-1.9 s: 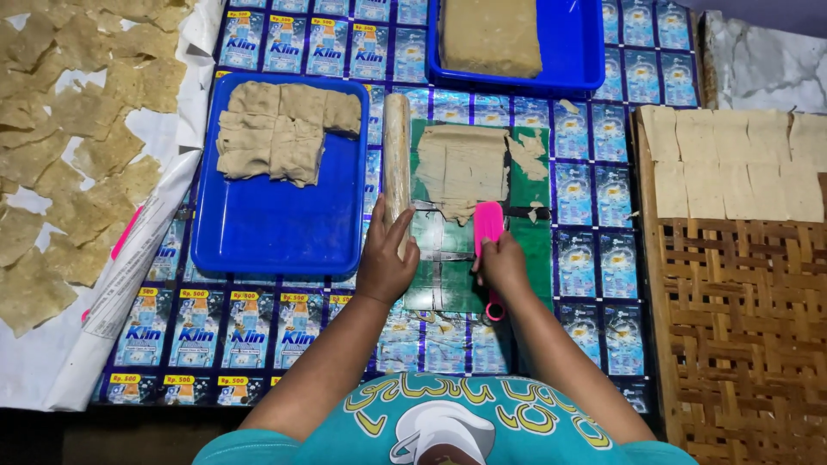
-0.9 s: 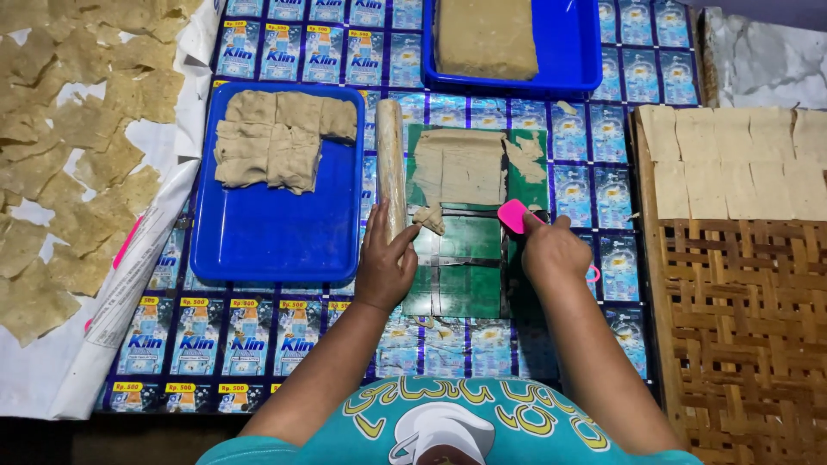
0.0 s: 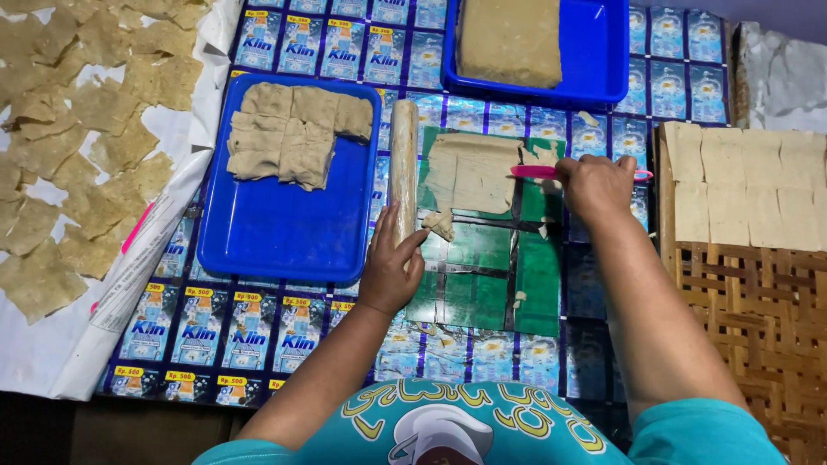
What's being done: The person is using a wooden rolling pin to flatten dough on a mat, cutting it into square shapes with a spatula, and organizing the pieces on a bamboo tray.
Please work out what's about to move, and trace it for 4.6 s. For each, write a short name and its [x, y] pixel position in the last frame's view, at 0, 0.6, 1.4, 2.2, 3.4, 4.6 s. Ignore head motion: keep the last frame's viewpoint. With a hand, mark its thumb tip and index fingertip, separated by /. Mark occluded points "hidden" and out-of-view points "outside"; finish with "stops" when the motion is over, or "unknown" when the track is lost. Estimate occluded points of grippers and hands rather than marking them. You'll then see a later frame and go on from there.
pink plastic spatula: [543, 172] [515, 166] [553, 193] [552, 218] [522, 226] [567, 239]
thin cut dough square: [483, 183] [483, 183] [483, 183] [483, 183] [428, 167] [635, 305]
left hand: [415, 248]/[430, 231] [415, 247]/[429, 230] [415, 246]/[428, 226] [411, 255]/[418, 232] [409, 155]/[414, 153] [617, 259]/[599, 274]
right hand: [570, 175]/[564, 181] [534, 167]/[534, 169] [542, 222]/[553, 217] [554, 241]/[570, 217] [530, 250]/[540, 218] [674, 312]/[673, 306]

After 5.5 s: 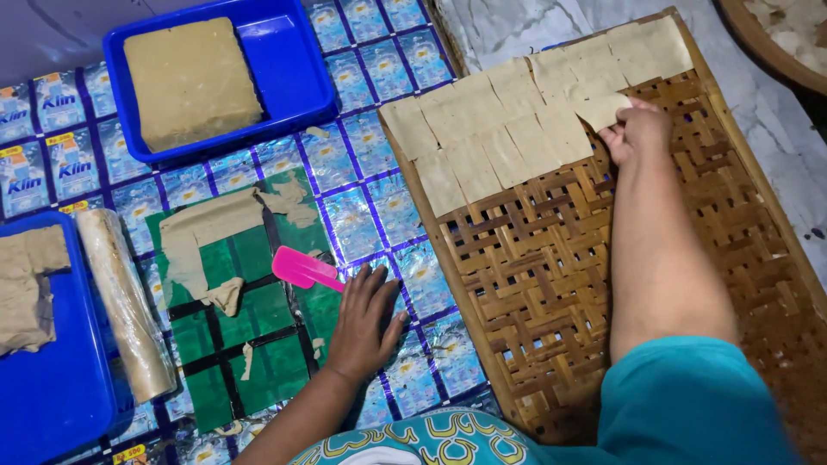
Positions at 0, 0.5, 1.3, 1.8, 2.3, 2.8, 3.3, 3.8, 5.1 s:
pink plastic spatula: [308, 270] [308, 270] [308, 270] [322, 270] [250, 274] [203, 278] [242, 227] [229, 226] [255, 212]
thin cut dough square: [603, 111] [604, 121] [590, 125] stops
small folded dough scrap: [225, 296] [225, 296] [225, 296] [225, 296] [224, 265] [207, 258] [210, 222] [188, 227] hidden
long dough trimming strip: [211, 218] [211, 218] [211, 218] [211, 218] [211, 218] [211, 218] [236, 205] [223, 206] [224, 203]
left hand: [405, 315]/[394, 280] [404, 314]/[395, 281] [400, 308]/[400, 277] [234, 332]/[225, 311] [240, 332]/[220, 308] [236, 332]/[214, 307] [235, 332]/[216, 307] [209, 274]/[196, 239] [234, 240]/[235, 211]
right hand: [623, 114]/[628, 98] [629, 136]/[634, 121] [481, 195]/[481, 195] [367, 277]/[372, 265] [320, 278]/[291, 271] [267, 273]/[242, 273] [287, 239]/[287, 227] [289, 241]/[268, 228] [302, 242]/[293, 217]

